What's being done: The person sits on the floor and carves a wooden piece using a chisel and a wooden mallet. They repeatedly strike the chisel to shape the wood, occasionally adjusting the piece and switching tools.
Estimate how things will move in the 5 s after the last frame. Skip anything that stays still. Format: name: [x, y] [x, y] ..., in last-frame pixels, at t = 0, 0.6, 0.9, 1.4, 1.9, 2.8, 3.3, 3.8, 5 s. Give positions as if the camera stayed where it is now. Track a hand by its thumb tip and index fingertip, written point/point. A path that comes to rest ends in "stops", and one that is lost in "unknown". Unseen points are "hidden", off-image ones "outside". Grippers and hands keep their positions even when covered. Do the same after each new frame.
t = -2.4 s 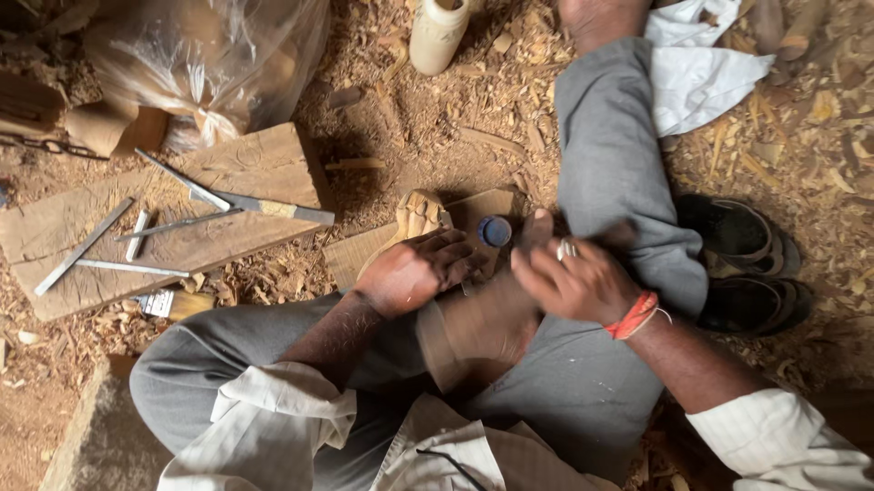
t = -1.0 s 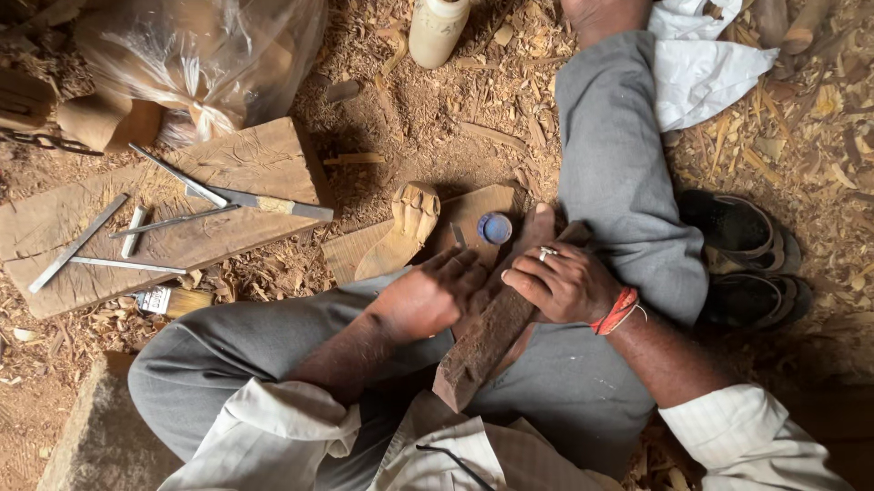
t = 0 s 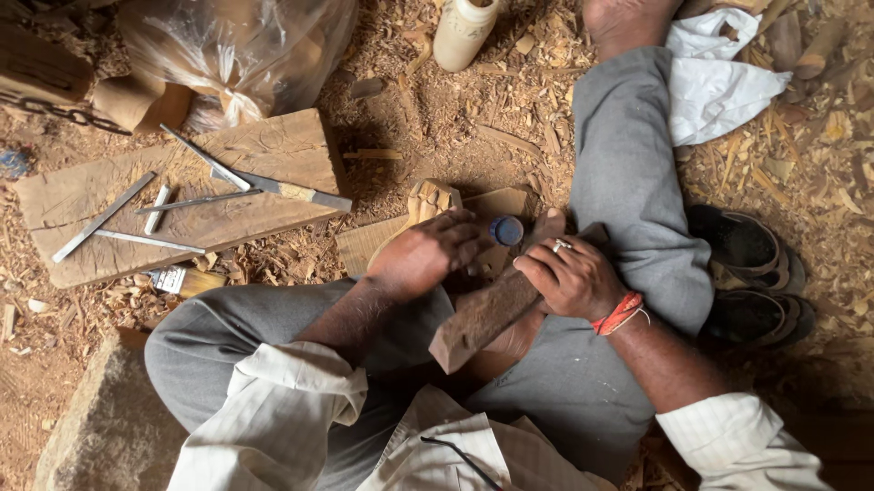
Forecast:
dark wooden mallet: [505, 303] [582, 150] [579, 159] [553, 162] [571, 162] [531, 153] [507, 172] [505, 175] [516, 177]
wide flat steel chisel: hidden hidden hidden hidden [380, 213] hidden hidden [288, 188] [288, 188]
narrow steel chisel: [150, 241] [150, 241] [150, 241] [150, 241] [150, 241] [150, 241] [150, 241] [167, 310] hidden
left hand: [456, 255]/[479, 235] [423, 200]/[401, 178] [443, 195]/[404, 160] [463, 221]/[403, 180] [378, 190]/[379, 197] [328, 197]/[316, 165] [297, 207]/[293, 185] [166, 287]/[191, 320] [198, 313]/[205, 284]
right hand: [526, 271]/[518, 255] [553, 187]/[578, 177] [557, 180]/[561, 183] [537, 189]/[552, 179] [553, 181]/[557, 185] [516, 186]/[541, 180] [506, 206]/[525, 178] [506, 213]/[524, 182] [510, 208]/[531, 184]

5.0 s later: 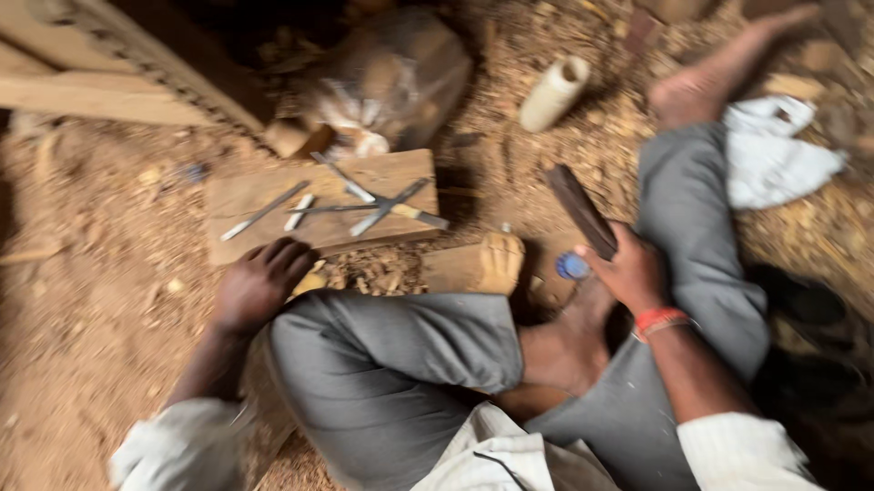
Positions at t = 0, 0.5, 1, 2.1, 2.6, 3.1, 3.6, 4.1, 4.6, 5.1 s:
dark wooden mallet: [590, 222] [590, 219] [592, 214] [598, 208] [550, 316] [546, 309] [549, 306] [543, 302] [539, 319] [542, 315]
narrow steel chisel: hidden [494, 235] [493, 220] [486, 239] [517, 265] [515, 261] [514, 259] stops
left hand: [299, 273]/[311, 251] [487, 246]/[497, 215] [502, 236]/[504, 230] [500, 242]/[510, 235] [496, 268]/[523, 251] [498, 271]/[516, 242] [491, 264]/[522, 250] [493, 261]/[523, 245] [492, 250]/[524, 247] [482, 252]/[512, 249]
right hand: [579, 249]/[602, 231] [580, 245]/[604, 224] [583, 244]/[609, 221] [590, 240]/[618, 215] [587, 305]/[559, 285] [580, 319]/[564, 280] [578, 318]/[566, 277] [573, 326]/[561, 274] [573, 318]/[564, 270] [558, 327]/[561, 278]

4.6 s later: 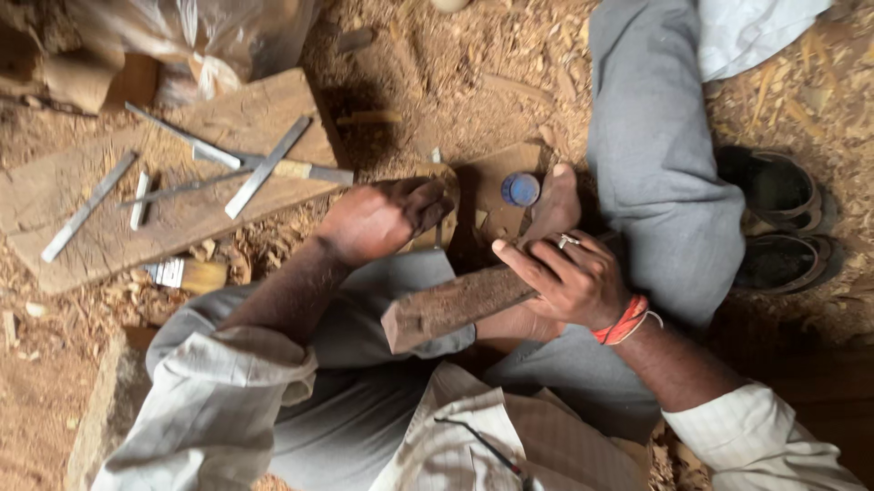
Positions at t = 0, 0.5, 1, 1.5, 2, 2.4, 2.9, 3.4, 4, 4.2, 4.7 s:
dark wooden mallet: [489, 291] [493, 282] [482, 271] [487, 254] [494, 296] [504, 309] [512, 262] [512, 251] [513, 258] [584, 157] [604, 136]
wide flat steel chisel: [268, 166] [268, 166] [268, 166] [268, 166] [268, 166] [268, 166] [268, 166] [268, 166] [286, 178] [394, 159] [487, 143]
narrow steel chisel: [440, 225] [437, 227] [438, 225] [448, 237] [457, 249] [459, 250] hidden hidden [173, 177] stops
left hand: [419, 217]/[456, 201] [409, 223]/[443, 207] [408, 220]/[448, 207] [419, 226]/[448, 199] [444, 240]/[464, 211] [441, 241]/[458, 211] [407, 225]/[428, 185] [180, 189]/[190, 213] [283, 176]/[261, 183] [395, 176]/[396, 137] [505, 113]/[503, 138]
right hand: [527, 272]/[501, 231] [514, 285]/[502, 237] [517, 271]/[502, 228] [514, 273]/[505, 219] [515, 286]/[503, 247] [534, 268]/[514, 238] [548, 253]/[528, 214] [534, 249]/[524, 216] [539, 255]/[529, 216] [560, 207]/[579, 183] [618, 151]/[588, 138]

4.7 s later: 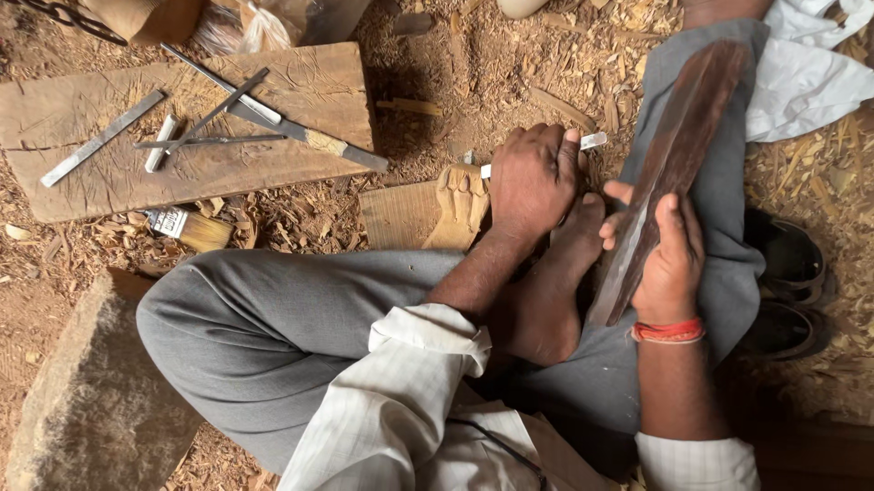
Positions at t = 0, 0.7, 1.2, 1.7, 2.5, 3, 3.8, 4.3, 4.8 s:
dark wooden mallet: [665, 177] [663, 173] [617, 192] [661, 174] [611, 182] [657, 158] [682, 156] [681, 166] [674, 172]
wide flat steel chisel: [544, 155] [536, 152] [530, 158] [537, 159] [520, 151] [532, 155] [547, 176] [449, 126] [466, 150]
left hand: [573, 132]/[559, 154] [558, 122]/[552, 143] [561, 126]/[552, 144] [576, 133]/[566, 136] [564, 123]/[551, 139] [563, 131]/[552, 153] [607, 185]/[579, 163] [452, 103]/[462, 109] [495, 145]/[498, 140]
right hand: [678, 196]/[645, 175] [652, 198]/[686, 150] [612, 207]/[649, 148] [643, 194]/[684, 139] [605, 208]/[640, 145] [635, 195]/[684, 138] [643, 193]/[701, 141] [643, 195]/[712, 136] [637, 193]/[705, 137]

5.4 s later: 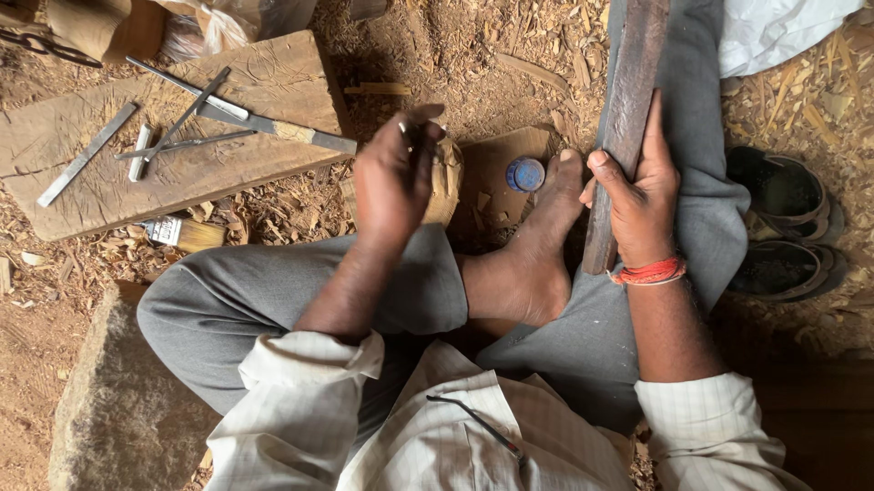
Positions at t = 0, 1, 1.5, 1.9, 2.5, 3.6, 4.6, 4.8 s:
dark wooden mallet: [624, 130] [618, 129] [470, 293] [463, 310] [460, 279] [463, 268] [495, 248] [596, 121]
wide flat steel chisel: [410, 139] [410, 147] [439, 201] [440, 201] [442, 198] [451, 200] [375, 109] [251, 72]
left hand: [431, 128]/[433, 117] [439, 146]/[442, 147] [424, 226]/[458, 207] [424, 219]/[464, 195] [429, 213]/[468, 193] [442, 220]/[475, 200] [393, 120]/[403, 115] [282, 95]/[262, 77]
right hand: [592, 153]/[652, 87] [586, 157]/[647, 88] [515, 258]/[493, 238] [502, 274]/[488, 242] [496, 279]/[496, 225] [502, 277]/[503, 227] [515, 255]/[548, 196] [571, 174]/[599, 149]

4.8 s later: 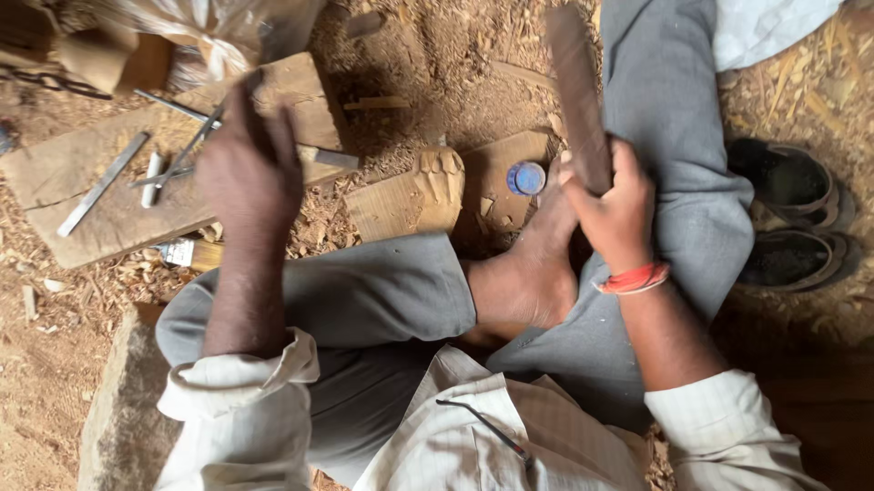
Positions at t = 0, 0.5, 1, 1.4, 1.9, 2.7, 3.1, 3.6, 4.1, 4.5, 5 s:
dark wooden mallet: [582, 116] [589, 126] [582, 129] [583, 131] [581, 131] [582, 127] [584, 121] [580, 108] [584, 110] [586, 88] [441, 296]
wide flat steel chisel: [246, 95] [236, 129] [228, 159] [222, 182] stops
thin dark pointed chisel: [171, 176] [171, 176] [171, 176] [171, 176] [171, 176] [235, 167] [265, 163] [395, 81] [379, 143] [428, 200] [426, 181]
left hand: [277, 115]/[258, 100] [224, 159]/[210, 148] [226, 197]/[241, 177] [129, 200]/[127, 192] [159, 165]/[161, 167] [211, 194]/[205, 197] [299, 173]/[306, 164] [415, 93]/[410, 76] [405, 150]/[388, 143] [421, 209]/[444, 195] [421, 202]/[440, 192]
right hand: [561, 170]/[587, 144] [571, 161]/[570, 142] [569, 152]/[565, 137] [569, 152]/[565, 140] [566, 152]/[563, 139] [568, 148]/[563, 137] [569, 143]/[565, 120] [570, 134]/[569, 111] [572, 132]/[578, 103] [562, 143]/[606, 91] [480, 275]/[481, 234]

